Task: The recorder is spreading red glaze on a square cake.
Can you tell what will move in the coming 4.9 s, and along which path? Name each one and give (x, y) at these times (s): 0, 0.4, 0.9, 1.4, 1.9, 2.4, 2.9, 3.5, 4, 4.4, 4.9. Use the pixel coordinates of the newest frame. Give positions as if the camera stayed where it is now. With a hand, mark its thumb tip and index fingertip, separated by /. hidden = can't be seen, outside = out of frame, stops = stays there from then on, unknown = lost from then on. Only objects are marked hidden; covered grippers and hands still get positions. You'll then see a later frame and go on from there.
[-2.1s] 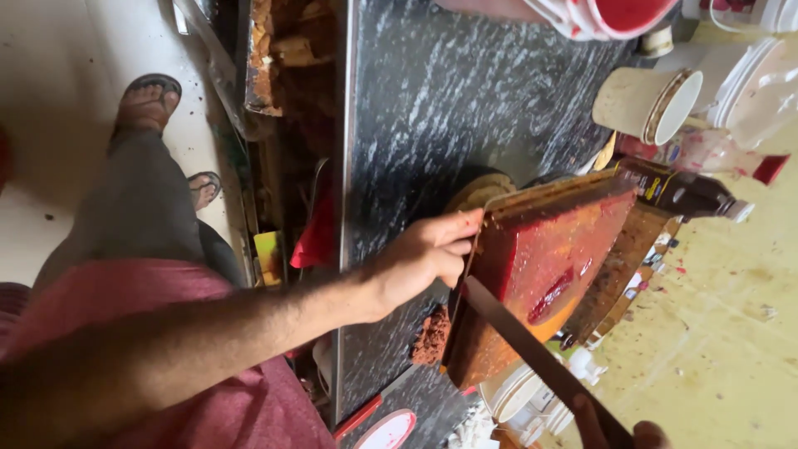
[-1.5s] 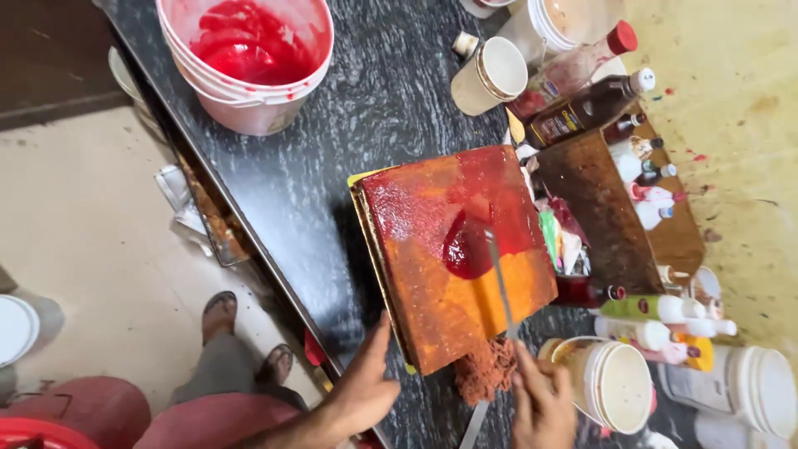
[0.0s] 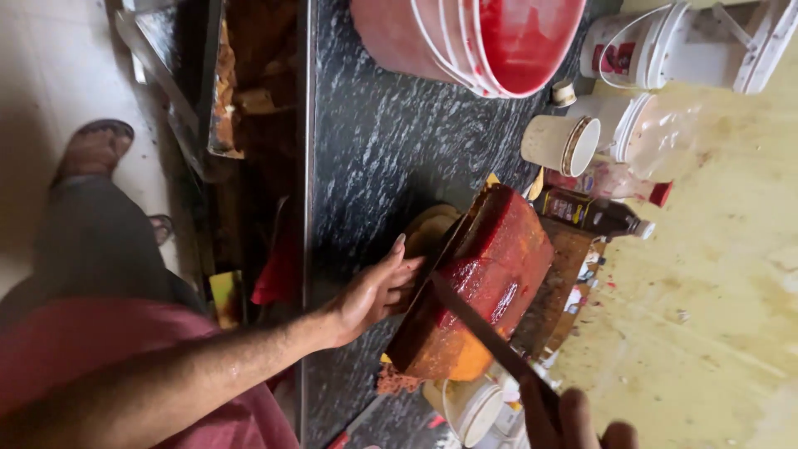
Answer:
square red-glazed cake on gold board: (476, 284) (468, 290) (477, 285) (474, 289) (479, 302) (477, 290) (504, 303) (497, 322) (481, 298) (493, 292) (500, 301)
long metal palette knife: (489, 337) (542, 304) (524, 325) (465, 386) (560, 278) (567, 290) (540, 326) (511, 366) (476, 435) (435, 388) (512, 401)
round cake turntable: (430, 237) (427, 247) (431, 253) (430, 257) (436, 266) (435, 248) hidden hidden hidden hidden hidden
left hand: (392, 244)/(422, 261) (407, 252)/(439, 273) (410, 271)/(423, 270) (407, 277)/(440, 297) (408, 296)/(441, 310) (401, 282)/(411, 281) (387, 255)/(424, 273) (393, 289)/(404, 302) (381, 277)/(405, 307) (393, 294)/(418, 325) (407, 298)/(423, 326)
right hand: (562, 392)/(539, 363) (628, 374)/(593, 337) (607, 386)/(572, 354) (598, 391)/(568, 361) (618, 334)/(597, 305) (622, 386)/(619, 354) unknown

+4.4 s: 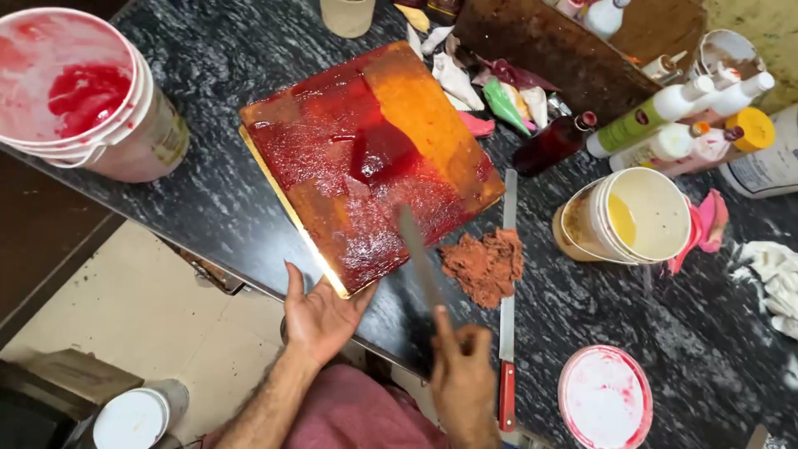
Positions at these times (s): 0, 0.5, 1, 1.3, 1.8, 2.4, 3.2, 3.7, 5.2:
square red-glazed cake on gold board: (368, 162) (372, 163) (374, 161) (365, 157) (345, 176) (326, 189) (319, 183) (316, 184) (327, 220)
long metal palette knife: (421, 264) (488, 204) (414, 255) (410, 261) (377, 228) (539, 208) (475, 186) (482, 129) (368, 177)
round cake turntable: hidden hidden hidden hidden hidden (298, 230) (292, 205) (257, 187) hidden
left hand: (282, 260)/(353, 247) (276, 257)/(350, 245) (274, 256)/(346, 239) (261, 255)/(336, 235) (210, 253)/(279, 208) (205, 203)/(272, 166) (273, 257)/(332, 226) (221, 251)/(284, 199) (211, 261)/(282, 214)
right hand: (440, 345)/(441, 306) (494, 287)/(499, 254) (456, 331)/(451, 295) (448, 345)/(430, 307) (466, 268)/(430, 247) (605, 181)/(632, 177) (565, 108)/(554, 94) (578, 194)/(554, 172) (439, 230)/(407, 217)

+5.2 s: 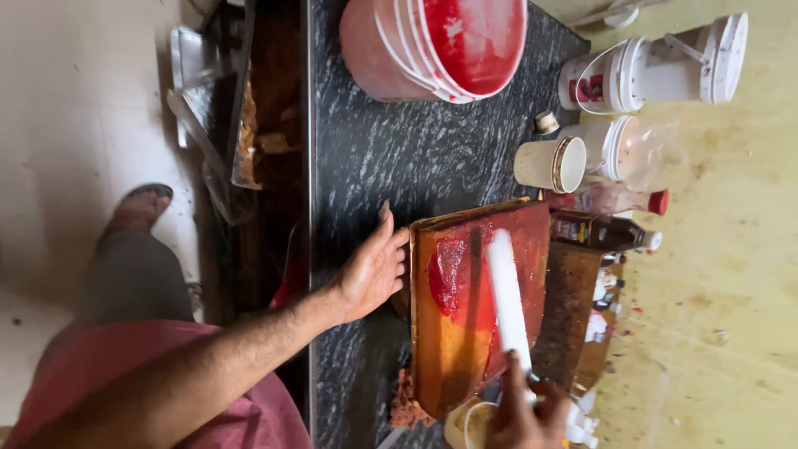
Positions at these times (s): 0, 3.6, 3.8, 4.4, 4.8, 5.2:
square red-glazed cake on gold board: (478, 299) (516, 278) (518, 287) (523, 287) (492, 285) (485, 268)
long metal palette knife: (509, 299) hidden (408, 337) (521, 369) (512, 325) (468, 330)
left hand: (381, 213)/(418, 230) (390, 237)/(434, 271) (391, 259)/(428, 303) (398, 261)/(428, 296) (383, 275)/(416, 295) (378, 264)/(416, 292)

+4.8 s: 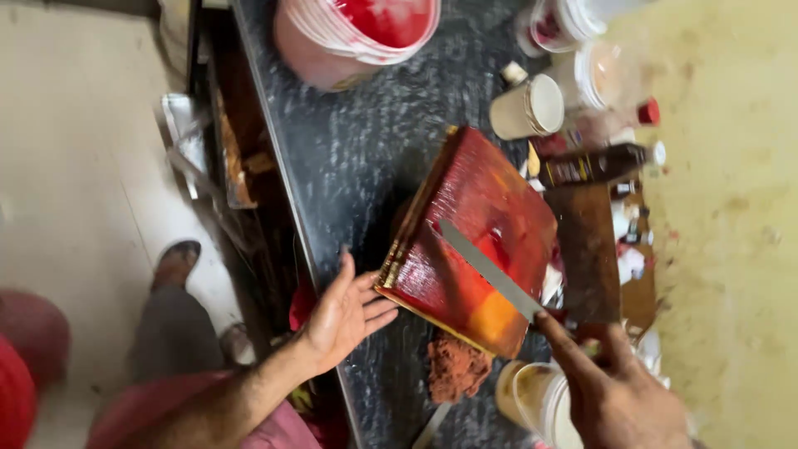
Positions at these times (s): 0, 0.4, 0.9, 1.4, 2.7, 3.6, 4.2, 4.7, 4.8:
square red-glazed cake on gold board: (471, 243) (467, 231) (474, 243) (468, 250) (516, 225) (499, 231) stops
long metal palette knife: (493, 274) (454, 294) (478, 310) (481, 269) (559, 371) (488, 278) (489, 264) (523, 293) (530, 277)
left hand: (342, 255)/(394, 272) (340, 248)/(399, 271) (349, 212)/(396, 236) (349, 202)/(390, 225) (350, 213)/(370, 225) (382, 258)/(394, 269) (381, 259)/(393, 274) (373, 258)/(394, 278) (372, 257)/(393, 277)
right hand: (574, 371)/(544, 320) (554, 329)/(508, 298) (571, 342)/(530, 316) (581, 356)/(540, 330) outside/(545, 437) (488, 358)/(495, 329) (497, 344)/(507, 312) (509, 372)/(520, 341) (523, 353)/(534, 323)

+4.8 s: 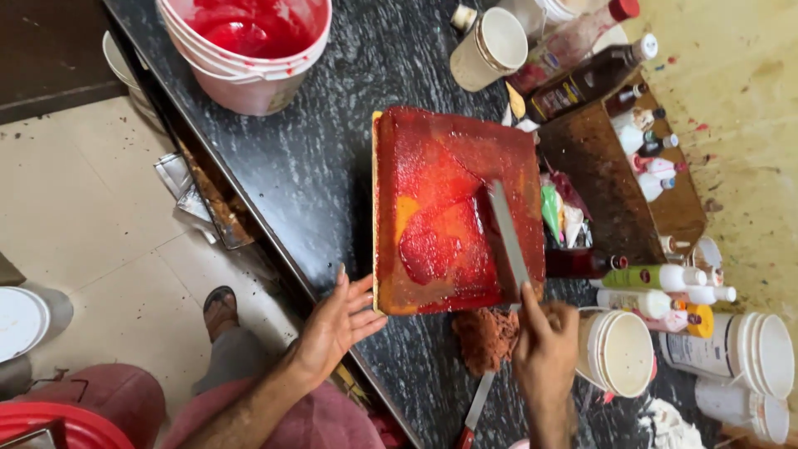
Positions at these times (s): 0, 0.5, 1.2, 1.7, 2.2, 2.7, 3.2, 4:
square red-glazed cake on gold board: (458, 210) (452, 210) (445, 206) (440, 221) (434, 230) (445, 230) (426, 223) (485, 196)
long metal palette knife: (511, 239) (433, 280) (484, 278) (467, 261) (449, 222) (476, 307) (500, 320) (467, 287)
round cake turntable: hidden hidden (377, 218) (367, 226) (362, 236) (359, 230) (334, 217) hidden
left hand: (335, 275)/(373, 279) (332, 272)/(373, 273) (343, 270)/(389, 276) (345, 271)/(399, 285) (342, 283)/(396, 297) (325, 267)/(385, 272) (289, 239)/(353, 236) (328, 230)/(373, 236)
right hand: (523, 320)/(526, 288) (454, 371)/(451, 336) (556, 342)/(537, 318) (552, 290)/(512, 264) (520, 242)/(491, 223) (580, 331)/(530, 303) (588, 324)/(546, 306) (473, 359)/(481, 328)

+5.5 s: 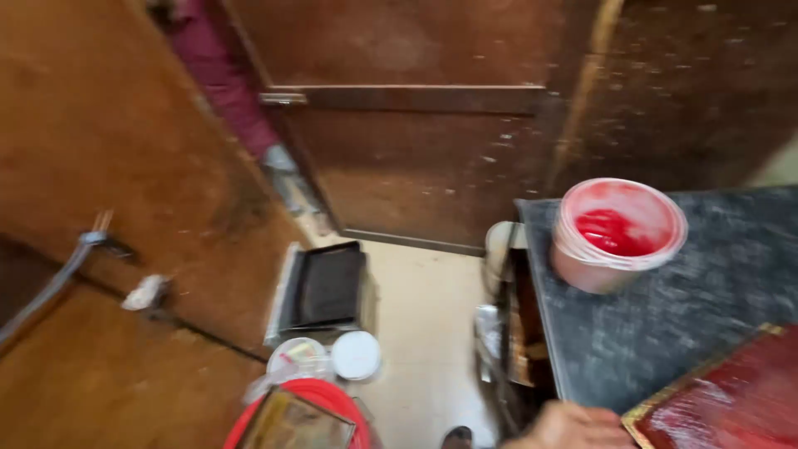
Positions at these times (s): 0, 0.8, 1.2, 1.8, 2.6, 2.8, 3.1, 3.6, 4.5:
square red-glazed cake on gold board: (729, 405) outside outside outside outside outside outside outside outside
left hand: (616, 435)/(636, 430) (572, 445)/outside outside outside outside (570, 448)/(604, 436) outside outside outside
right hand: (585, 388)/(589, 357) outside outside outside outside outside outside outside outside

